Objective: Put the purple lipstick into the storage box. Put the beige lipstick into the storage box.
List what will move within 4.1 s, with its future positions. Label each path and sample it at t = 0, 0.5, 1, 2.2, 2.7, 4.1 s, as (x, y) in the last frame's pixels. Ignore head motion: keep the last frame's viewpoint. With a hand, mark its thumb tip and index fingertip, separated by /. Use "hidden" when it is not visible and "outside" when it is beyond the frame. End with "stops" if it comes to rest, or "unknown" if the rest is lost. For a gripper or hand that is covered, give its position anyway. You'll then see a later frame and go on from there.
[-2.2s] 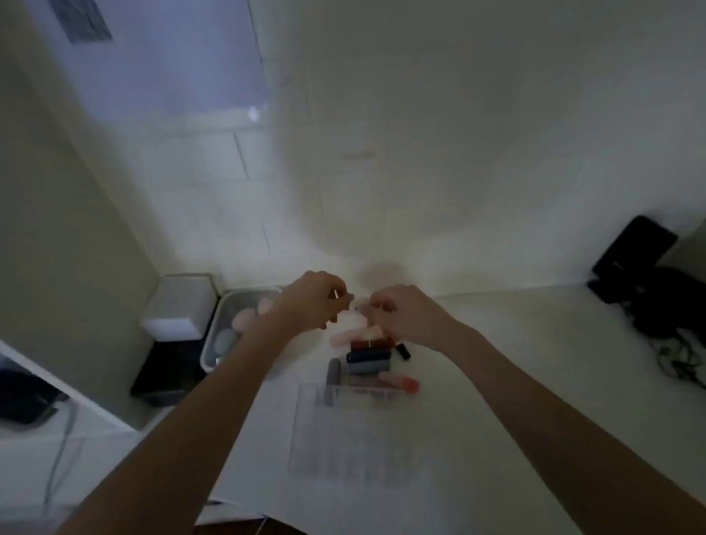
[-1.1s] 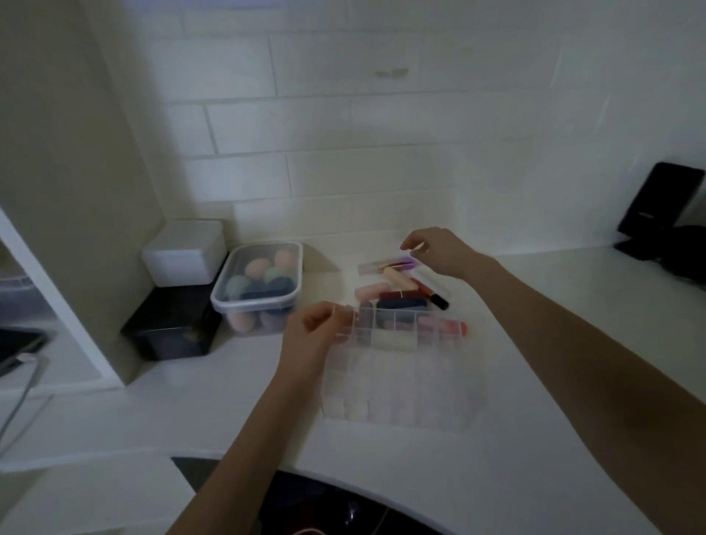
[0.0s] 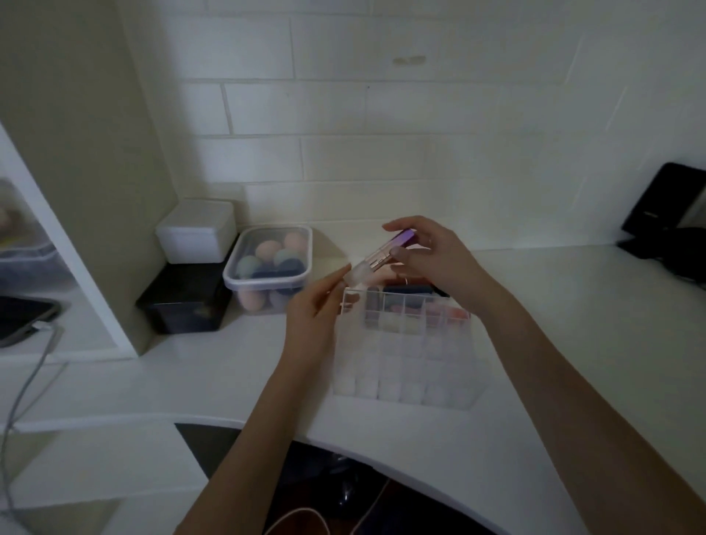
lipstick with metallic purple cap: (382, 256) (372, 248) (363, 268) (362, 284) stops
beige lipstick: (403, 269) (403, 269) (403, 269) (403, 269) (402, 272) (390, 254)
left hand: (342, 282)/(347, 263) (343, 285)/(354, 279) (341, 287)/(356, 284) (374, 276)/(378, 275) (374, 273)/(371, 263) (383, 257)/(384, 249)
right hand: (394, 251)/(385, 230) (376, 232)/(383, 202) (368, 260)/(372, 238) (430, 271)/(425, 262) (412, 267)/(408, 262) (405, 247)/(401, 232)

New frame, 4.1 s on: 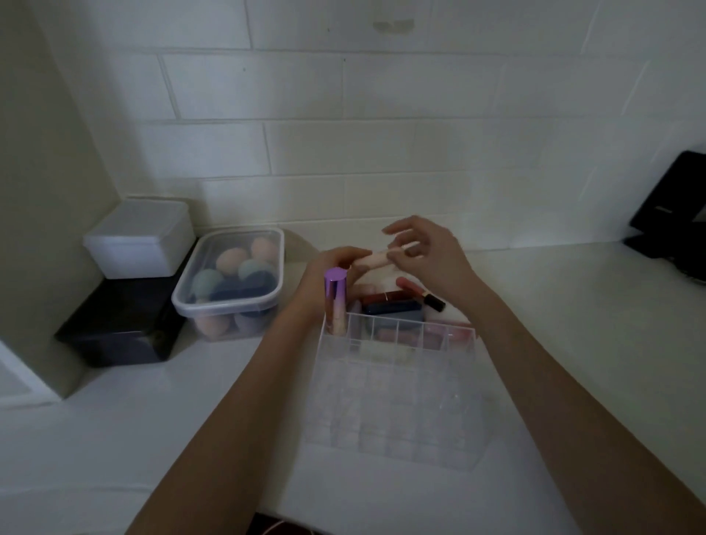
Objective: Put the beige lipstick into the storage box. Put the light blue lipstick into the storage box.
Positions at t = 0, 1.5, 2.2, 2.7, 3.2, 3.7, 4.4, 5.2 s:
beige lipstick: (375, 260) (367, 331) stops
light blue lipstick: (394, 318) (394, 318) (399, 310) (398, 241) (397, 238) (415, 269) (396, 343) (391, 334)
dark blue lipstick: (390, 307) (390, 307) (390, 307) (390, 307) (390, 307) (390, 307) (398, 305) (405, 304)
left hand: (367, 265)/(367, 254) (352, 279)/(370, 270) (382, 311)/(399, 296) (375, 266)/(384, 220) (387, 285)/(400, 210) (422, 316)/(419, 197) (307, 257)/(334, 241) (374, 300)/(382, 299)
right hand: (391, 254)/(387, 236) (448, 270)/(438, 263) (402, 310)/(409, 305) (431, 230)/(426, 217) (413, 222)/(416, 193) (420, 236)/(410, 212) (403, 325)/(398, 311) (403, 314)/(400, 302)

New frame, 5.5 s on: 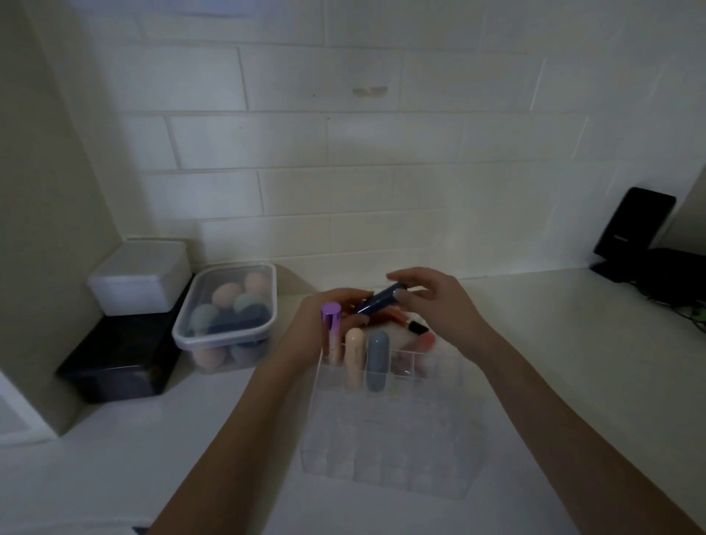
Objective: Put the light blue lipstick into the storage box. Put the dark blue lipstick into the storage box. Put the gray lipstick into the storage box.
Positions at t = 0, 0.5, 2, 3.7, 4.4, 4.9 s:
dark blue lipstick: (379, 299) (382, 264) (401, 370) (400, 376) stops
gray lipstick: hidden hidden hidden (349, 333) (347, 298) (391, 276)
clear plastic compartment storage box: (394, 422) (394, 422) (402, 441) stops
left hand: (366, 321)/(372, 298) (357, 280)/(364, 249) (332, 398)/(345, 355) (373, 325)/(375, 319) (353, 291)/(359, 280) (396, 288)/(387, 234)
right hand: (396, 293)/(390, 278) (408, 256)/(397, 239) (400, 360)/(401, 345) (474, 331)/(457, 333) (468, 331)/(452, 335) (416, 264)/(411, 236)

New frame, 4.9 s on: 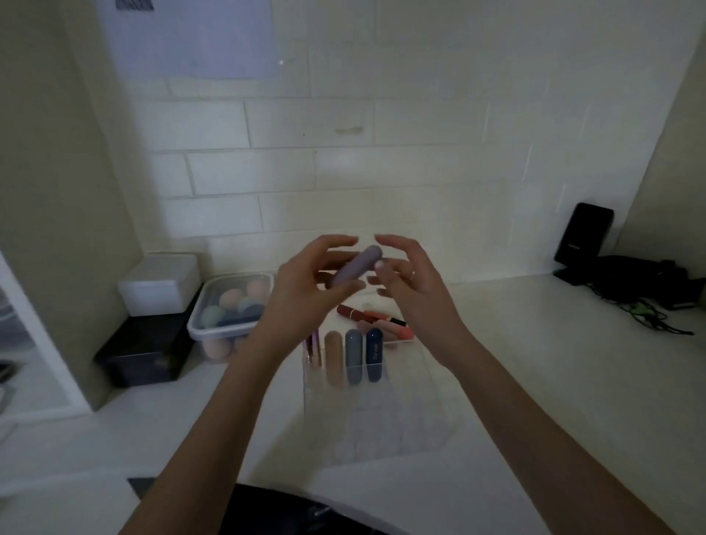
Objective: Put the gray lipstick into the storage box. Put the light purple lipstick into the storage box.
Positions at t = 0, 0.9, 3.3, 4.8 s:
gray lipstick: (356, 267) (392, 320) (394, 351) (394, 351)
left hand: (364, 279)/(356, 238) (391, 350)/(398, 269) (360, 313)/(369, 311) (332, 296)/(333, 291)
right hand: (378, 260)/(375, 240) (387, 290)/(404, 295) (377, 312)/(376, 306) (389, 311)/(386, 295)

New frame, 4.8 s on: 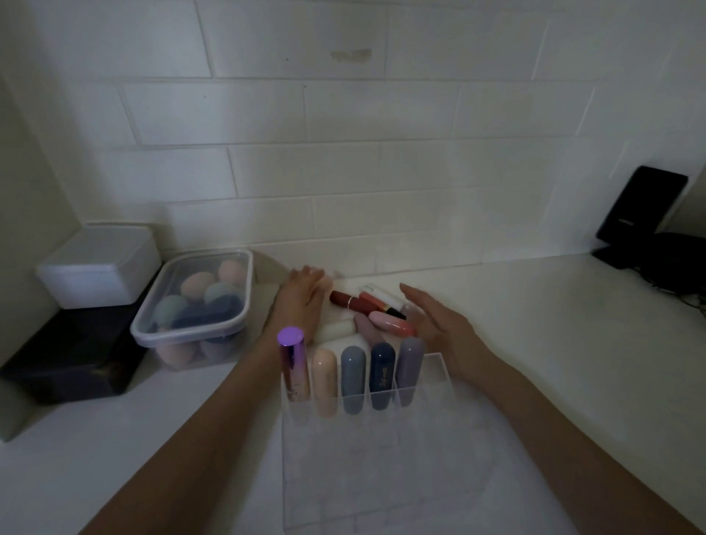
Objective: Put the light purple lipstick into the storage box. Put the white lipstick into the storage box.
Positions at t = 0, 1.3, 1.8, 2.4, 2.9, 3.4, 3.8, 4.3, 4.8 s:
light purple lipstick: (368, 330) (379, 308) (380, 300) (405, 298) (444, 352) (433, 370) stops
pale pink lipstick: (326, 301) (326, 301) (326, 301) (326, 301) (326, 301) (326, 301) (326, 301) (334, 301) (341, 301)
left hand: (326, 282)/(329, 274) (338, 316)/(348, 309) (355, 327)/(364, 300) (319, 328)/(338, 317) (297, 356)/(319, 344) (296, 351)/(323, 378) (295, 317)/(312, 306) (332, 297)/(338, 282) (331, 307)/(340, 293)
right hand: (398, 306)/(395, 282) (396, 314)/(394, 302) (408, 281)/(409, 281) (427, 275)/(418, 259) (454, 338)/(444, 311) (440, 364)/(432, 340) (455, 323)/(441, 293) (362, 343)/(340, 329) (390, 296)/(385, 295)

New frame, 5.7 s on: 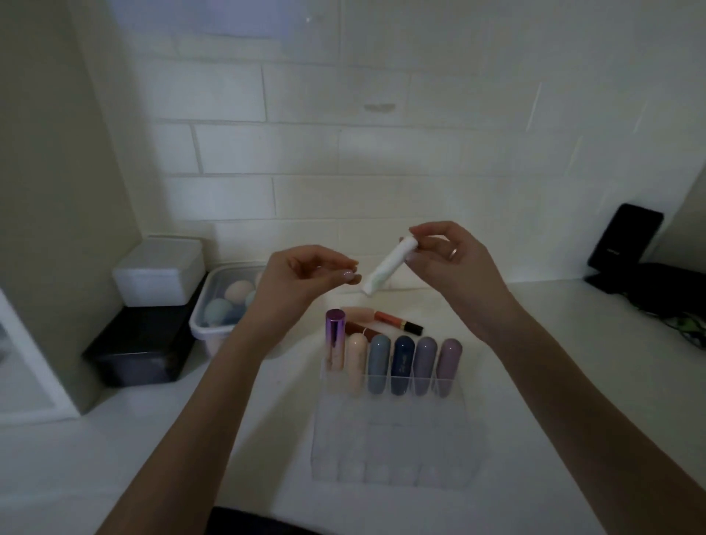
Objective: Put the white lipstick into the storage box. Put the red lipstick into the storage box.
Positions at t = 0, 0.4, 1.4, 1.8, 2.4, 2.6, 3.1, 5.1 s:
slim white lipstick: (389, 265) hidden hidden (378, 317) (361, 267) (350, 276) (354, 328) (320, 398)
left hand: (349, 275)/(353, 264) (310, 288)/(326, 278) unknown
right hand: (406, 257)/(408, 234) (403, 289)/(381, 286) unknown

